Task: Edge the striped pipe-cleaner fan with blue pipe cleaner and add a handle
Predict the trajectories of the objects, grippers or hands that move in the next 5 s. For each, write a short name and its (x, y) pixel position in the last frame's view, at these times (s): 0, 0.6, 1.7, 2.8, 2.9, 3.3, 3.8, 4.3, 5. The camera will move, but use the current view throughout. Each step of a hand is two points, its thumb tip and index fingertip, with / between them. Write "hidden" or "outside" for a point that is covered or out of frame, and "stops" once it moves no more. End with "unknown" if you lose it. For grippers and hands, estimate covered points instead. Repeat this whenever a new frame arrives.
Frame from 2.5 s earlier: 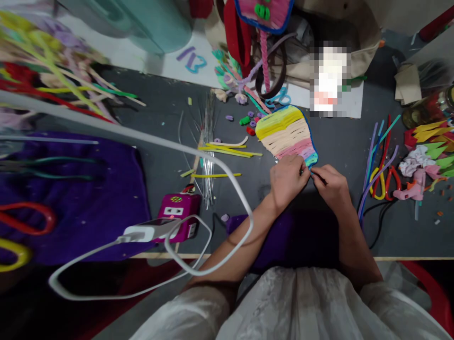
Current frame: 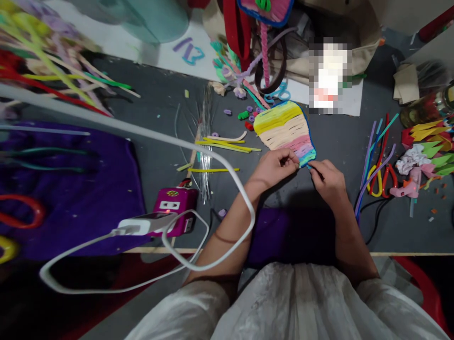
small scissors with yellow and red handles: (381, 176) (381, 176) (381, 176) (377, 170) (377, 170) (382, 163) (379, 163) (379, 163) (375, 181)
right hand: (313, 170)/(306, 163) (312, 171)/(305, 164) (312, 171)/(305, 163) (374, 170)/(377, 168) (375, 170)/(380, 166) (379, 163)/(381, 159) (374, 169)/(376, 165) (377, 169)/(377, 161) (386, 83)/(387, 81)

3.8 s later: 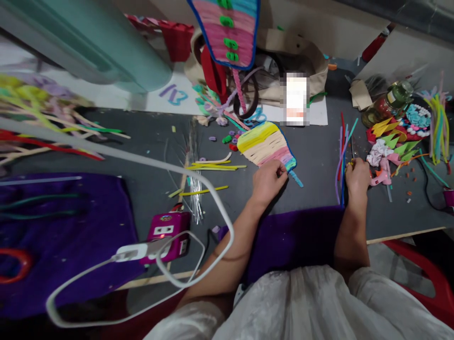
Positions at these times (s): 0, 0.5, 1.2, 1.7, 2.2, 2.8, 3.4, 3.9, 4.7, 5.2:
long translucent glue stick: hidden hidden hidden hidden hidden hidden (381, 124) (309, 199) (348, 159) (369, 159)
small scissors with yellow and red handles: (353, 159) (352, 159) (354, 173) stops
right hand: (350, 165)/(352, 161) (352, 164)/(351, 158) (344, 94)/(345, 92) unknown

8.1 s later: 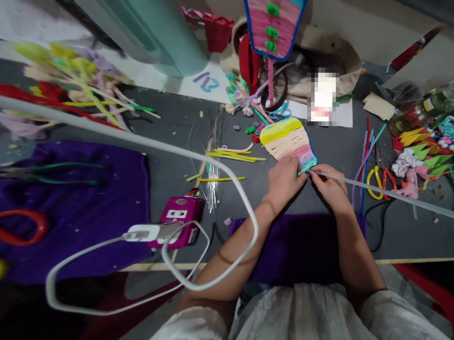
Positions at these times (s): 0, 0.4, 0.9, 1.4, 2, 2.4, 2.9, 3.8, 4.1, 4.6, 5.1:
long translucent glue stick: (387, 193) (388, 191) (389, 191) (389, 188) (389, 188) (390, 184) (390, 190) (388, 191) (388, 186) (388, 192) (390, 187)

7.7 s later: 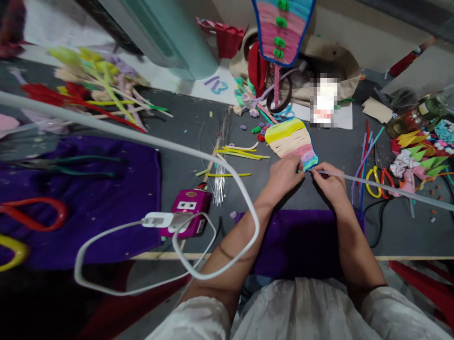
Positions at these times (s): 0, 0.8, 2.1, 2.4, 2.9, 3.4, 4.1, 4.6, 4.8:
striped pipe-cleaner fan: (291, 143) (291, 142) (291, 143) (291, 141) (293, 143) (294, 144) (295, 148) (308, 144) (315, 157)
long translucent glue stick: (387, 188) (388, 187) (390, 189) (389, 184) (378, 182) (379, 179) (303, 217) (318, 203) (347, 210)
left hand: (299, 173)/(300, 171) (299, 173)/(300, 171) (301, 172)/(301, 170) (306, 168)/(304, 168) (306, 169)/(304, 170) (305, 169)/(304, 171) (271, 144)/(269, 139) unknown
right hand: (314, 171)/(311, 175) (312, 171)/(310, 175) (318, 166)/(317, 169) (320, 165)/(318, 169) (318, 165)/(317, 170) (323, 164)/(320, 167) (315, 178)/(319, 173) (342, 159)/(346, 157) (364, 155)/(365, 157)

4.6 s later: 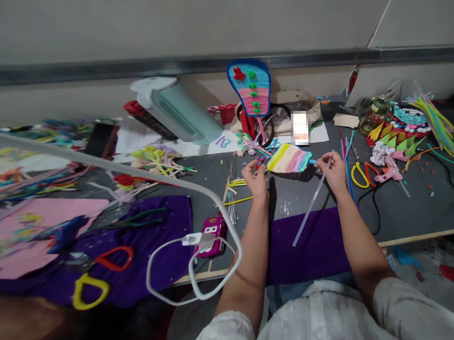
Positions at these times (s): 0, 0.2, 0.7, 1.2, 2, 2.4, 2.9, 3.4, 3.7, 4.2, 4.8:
striped pipe-cleaner fan: (289, 159) (297, 167) (304, 187) (302, 172) (299, 165) (289, 157) (273, 148) (259, 145) (217, 148) (219, 155) (259, 142)
long translucent glue stick: (311, 204) (338, 202) (375, 198) (365, 198) (371, 190) (370, 193) (359, 206) (301, 223) (305, 223) (292, 192) (299, 223)
right hand: (319, 161)/(323, 159) (333, 152)/(338, 154) (335, 149)/(336, 152) (314, 162)/(316, 160) (314, 162)/(315, 160) (308, 168)/(307, 164) (325, 155)/(325, 158) (288, 186)/(287, 181) (284, 189)/(280, 191) (266, 155)/(266, 154) (272, 176)/(273, 178)

